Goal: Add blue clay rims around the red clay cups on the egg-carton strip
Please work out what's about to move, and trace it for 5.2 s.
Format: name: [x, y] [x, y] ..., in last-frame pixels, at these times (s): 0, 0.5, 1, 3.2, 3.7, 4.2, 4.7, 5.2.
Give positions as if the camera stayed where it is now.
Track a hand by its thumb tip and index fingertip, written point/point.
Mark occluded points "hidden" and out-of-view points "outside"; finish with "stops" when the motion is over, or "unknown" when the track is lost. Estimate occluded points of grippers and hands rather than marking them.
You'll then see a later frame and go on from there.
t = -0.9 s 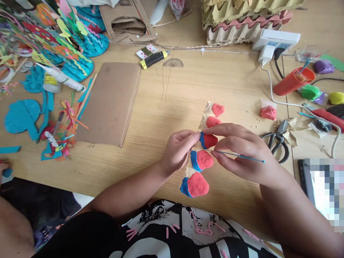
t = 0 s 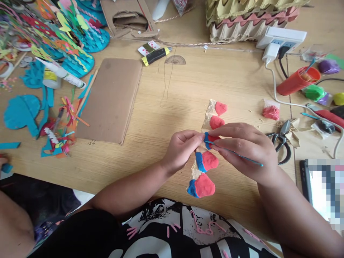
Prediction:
egg-carton strip with red clay cups: [207, 142] [210, 132] [208, 128] [214, 131] [214, 132] [214, 132] [211, 132] [211, 134]
thin blue sculpting tool: [236, 154] [276, 129] [235, 142] hidden hidden [237, 143] [236, 142] [241, 145]
left hand: [204, 133]/[205, 144] [202, 125]/[202, 138] [199, 123]/[208, 133] [208, 136]/[210, 144] [208, 136]/[209, 142] [207, 135]/[206, 145] [202, 129]/[210, 138] [204, 130]/[207, 141]
right hand: [216, 149]/[211, 148] [252, 120]/[249, 117] [218, 136]/[212, 135] unknown

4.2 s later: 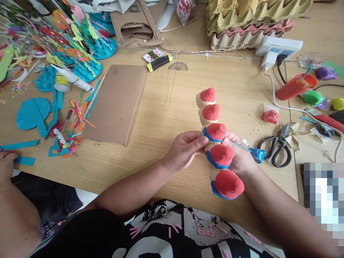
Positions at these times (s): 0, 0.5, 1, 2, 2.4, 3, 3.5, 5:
egg-carton strip with red clay cups: [215, 134] [212, 134] [212, 136] [212, 138] [213, 139] [214, 140] stops
thin blue sculpting tool: [237, 145] [236, 144] [241, 147] [246, 148] [249, 149] hidden hidden hidden
left hand: [208, 137]/[208, 147] [204, 131]/[211, 140] [205, 133]/[209, 143] [205, 133]/[205, 147] [208, 134]/[205, 146] [209, 136]/[204, 148] [208, 138]/[206, 146] [207, 139]/[206, 145]
right hand: [223, 137]/[217, 139] [221, 139]/[217, 138] [225, 138]/[219, 141] [227, 136]/[223, 143] [231, 136]/[223, 144] [234, 134]/[225, 145] [234, 135]/[227, 146] [232, 133]/[225, 140]

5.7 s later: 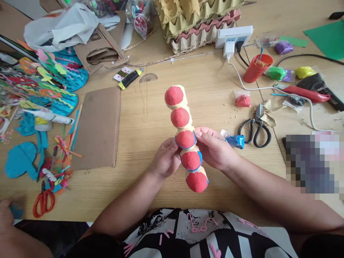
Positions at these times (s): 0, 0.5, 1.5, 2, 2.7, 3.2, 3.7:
right hand: [197, 130]/[194, 140] [196, 130]/[193, 139] [190, 133]/[190, 140] [188, 137]/[187, 139] [188, 143]/[186, 140] [192, 141]/[191, 135] [193, 135]/[190, 134]

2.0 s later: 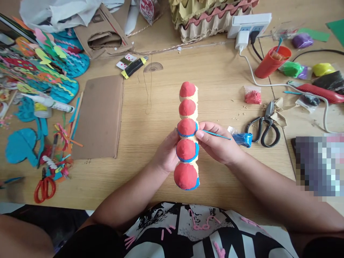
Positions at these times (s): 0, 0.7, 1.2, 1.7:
egg-carton strip with red clay cups: [187, 130] [189, 129] [191, 130] [196, 129]

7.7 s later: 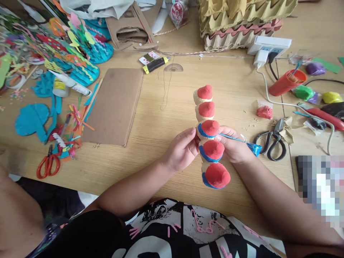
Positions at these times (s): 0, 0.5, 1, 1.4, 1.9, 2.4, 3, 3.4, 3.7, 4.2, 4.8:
thin blue sculpting tool: [230, 138] [245, 127] [246, 143] [236, 146] [236, 147] [237, 155] [238, 152] [238, 153] [239, 155] stops
left hand: [195, 126]/[202, 137] [192, 120]/[205, 135] [196, 124]/[206, 140] [199, 126]/[212, 140] [201, 126]/[211, 137] [201, 127]/[207, 139] [201, 128]/[205, 141] [200, 127]/[203, 143] [201, 128]/[208, 140] stops
right hand: [214, 136]/[211, 133] [234, 116]/[230, 113] [229, 143]/[233, 140] [225, 149]/[225, 144] [220, 147]/[220, 143] [216, 149]/[219, 146] [217, 146]/[219, 145] [218, 146]/[220, 145] [218, 146]/[220, 144] [218, 147]/[221, 145] [219, 146]/[222, 146]

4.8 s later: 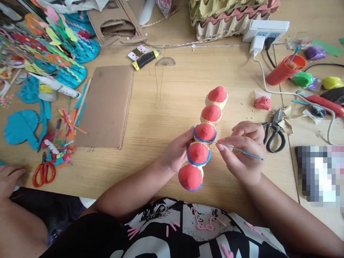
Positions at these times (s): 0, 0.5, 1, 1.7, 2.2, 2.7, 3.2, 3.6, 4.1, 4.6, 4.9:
thin blue sculpting tool: [238, 150] [238, 151] [237, 153] [236, 151] [237, 152] [237, 151] [235, 147] [235, 149] [228, 161] stops
left hand: [196, 125]/[204, 137] [196, 125]/[203, 137] [196, 124]/[194, 142] [197, 125]/[196, 141] [197, 125]/[195, 142] [196, 125]/[197, 140] [196, 125]/[196, 141] [196, 124]/[196, 141] [197, 125]/[200, 139] stops
right hand: [216, 142]/[219, 142] [216, 143]/[218, 143] [216, 145]/[220, 147] [216, 143]/[221, 146] [217, 143]/[223, 147] [217, 144]/[223, 147] [216, 144]/[219, 146] [216, 144]/[220, 145] [213, 147]/[216, 154] stops

